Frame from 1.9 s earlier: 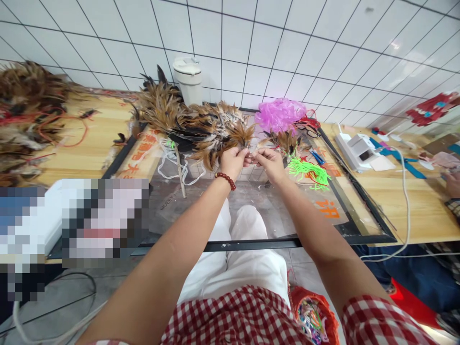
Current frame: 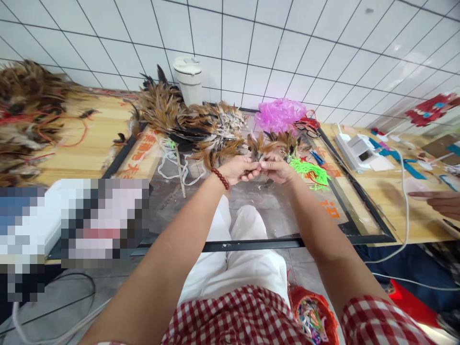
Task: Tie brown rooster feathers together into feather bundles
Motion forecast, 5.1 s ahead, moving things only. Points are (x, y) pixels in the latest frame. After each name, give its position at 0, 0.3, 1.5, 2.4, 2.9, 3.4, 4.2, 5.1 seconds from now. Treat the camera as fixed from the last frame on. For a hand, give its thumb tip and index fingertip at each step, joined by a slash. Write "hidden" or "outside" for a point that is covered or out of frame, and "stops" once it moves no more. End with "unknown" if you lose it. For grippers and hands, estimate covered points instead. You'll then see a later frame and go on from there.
brown rooster feather bundle: (259, 150) (264, 148) (256, 154) (254, 161) (246, 156) (243, 160) stops
left hand: (265, 164)/(258, 170) (265, 162)/(264, 167) (256, 148)/(254, 148) (256, 148)/(257, 149) (244, 137)/(244, 143) (243, 141)/(242, 147) (251, 145)/(250, 149) (253, 147)/(252, 152)

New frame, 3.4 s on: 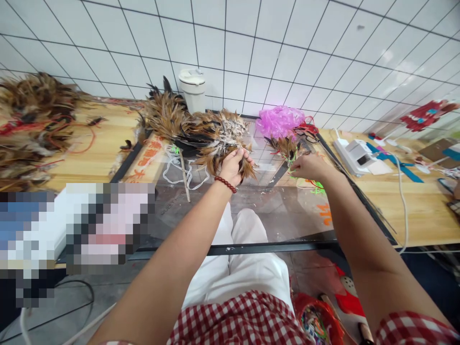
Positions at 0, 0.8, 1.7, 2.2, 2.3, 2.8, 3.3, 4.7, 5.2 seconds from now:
neon green string: hidden hidden hidden hidden hidden (293, 166) (307, 150) hidden (264, 155)
left hand: (245, 147)/(244, 153) (253, 151)/(251, 155) (255, 153)/(253, 157) (256, 155)/(255, 159) (258, 158)/(257, 161) (257, 159)/(257, 161) (257, 157)/(255, 160) (254, 152)/(252, 156) (259, 156)/(256, 160)

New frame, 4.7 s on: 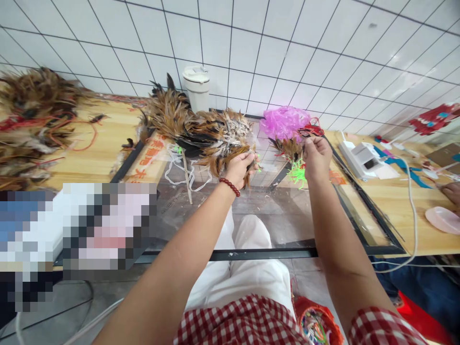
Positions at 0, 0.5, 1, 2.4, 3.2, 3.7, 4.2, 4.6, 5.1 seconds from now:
brown rooster feather bundle: (249, 166) (252, 170) (253, 171) (254, 165) (257, 168) (262, 172) (254, 168) stops
neon green string: hidden (269, 156) (269, 154) (264, 161) (261, 167) (268, 163) (254, 155) stops
left hand: (259, 154)/(257, 157) (264, 158)/(261, 161) (265, 157)/(261, 161) (261, 164)/(261, 168) (262, 163)/(261, 162) (275, 167)/(269, 170) (263, 155)/(259, 158) stops
right hand: (302, 138)/(302, 144) (280, 150)/(279, 154) (285, 149)/(282, 147) (271, 162)/(267, 164) (264, 174)/(261, 177) (270, 159)/(267, 158) (255, 171)/(258, 166) (269, 158)/(271, 162) (267, 154)/(266, 155)

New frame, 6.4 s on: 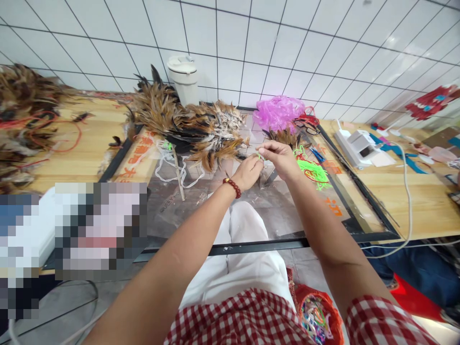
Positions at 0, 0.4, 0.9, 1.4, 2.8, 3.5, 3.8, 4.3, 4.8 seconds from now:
brown rooster feather bundle: (260, 169) (260, 166) (256, 162) (258, 166) (256, 157) (286, 139) (285, 141) (287, 136) (287, 136)
neon green string: (257, 155) (254, 152) (256, 150) (259, 151) (258, 148) (284, 135) hidden hidden hidden
left hand: (264, 161)/(262, 168) (259, 153)/(256, 164) (264, 153)/(261, 157) (262, 156)/(258, 156) (243, 147)/(245, 150) (243, 145)/(242, 149) (247, 148)/(247, 152) (234, 142)/(237, 149) (226, 140)/(233, 148)
right hand: (258, 151)/(258, 151) (258, 152)/(260, 155) (264, 151)/(262, 154) (261, 152)/(262, 153) (264, 144)/(265, 150) (286, 138)/(278, 134) (293, 143)/(282, 147) (281, 116)/(273, 111) (262, 155)/(250, 151)

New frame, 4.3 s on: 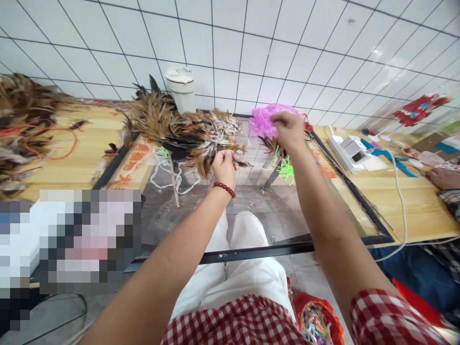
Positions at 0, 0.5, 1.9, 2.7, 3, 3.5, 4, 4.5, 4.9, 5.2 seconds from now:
small bunch of brown rooster feathers: (240, 163) (240, 161) (241, 160) (248, 153) (245, 159) (245, 161) (247, 157) (244, 158) (248, 154) (250, 158)
left hand: (229, 148)/(232, 155) (221, 147)/(228, 154) (230, 149)/(235, 155) (244, 158)/(244, 152) (240, 157)/(243, 156) (239, 156)/(242, 154) (249, 160)/(250, 157) (248, 158)/(245, 154) (252, 154)/(252, 160) (251, 155)/(249, 159)
right hand: (274, 123)/(267, 118) (257, 160)/(245, 157) (259, 161)/(248, 159) (251, 150)/(253, 155) (256, 154)/(253, 144) (261, 149)/(257, 150) (247, 156)/(249, 155) (246, 153)/(246, 159) (254, 146)/(257, 153) (253, 151)/(256, 158)

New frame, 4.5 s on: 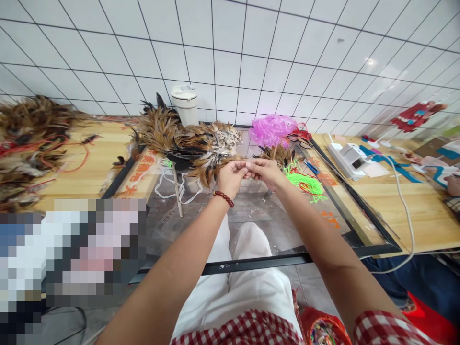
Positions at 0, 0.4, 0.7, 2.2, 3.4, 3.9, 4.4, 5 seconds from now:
left hand: (249, 168)/(245, 164) (252, 163)/(253, 169) (251, 165)/(249, 168) (253, 169)/(252, 171) (250, 165)/(250, 167) (251, 167)/(250, 168) (241, 161)/(240, 162) (248, 165)/(246, 166)
right hand: (246, 163)/(247, 169) (254, 156)/(257, 162) (253, 161)/(257, 167) (252, 167)/(251, 150) (250, 161)/(251, 161) (250, 160)/(249, 161) (256, 173)/(255, 174) (246, 166)/(248, 165)

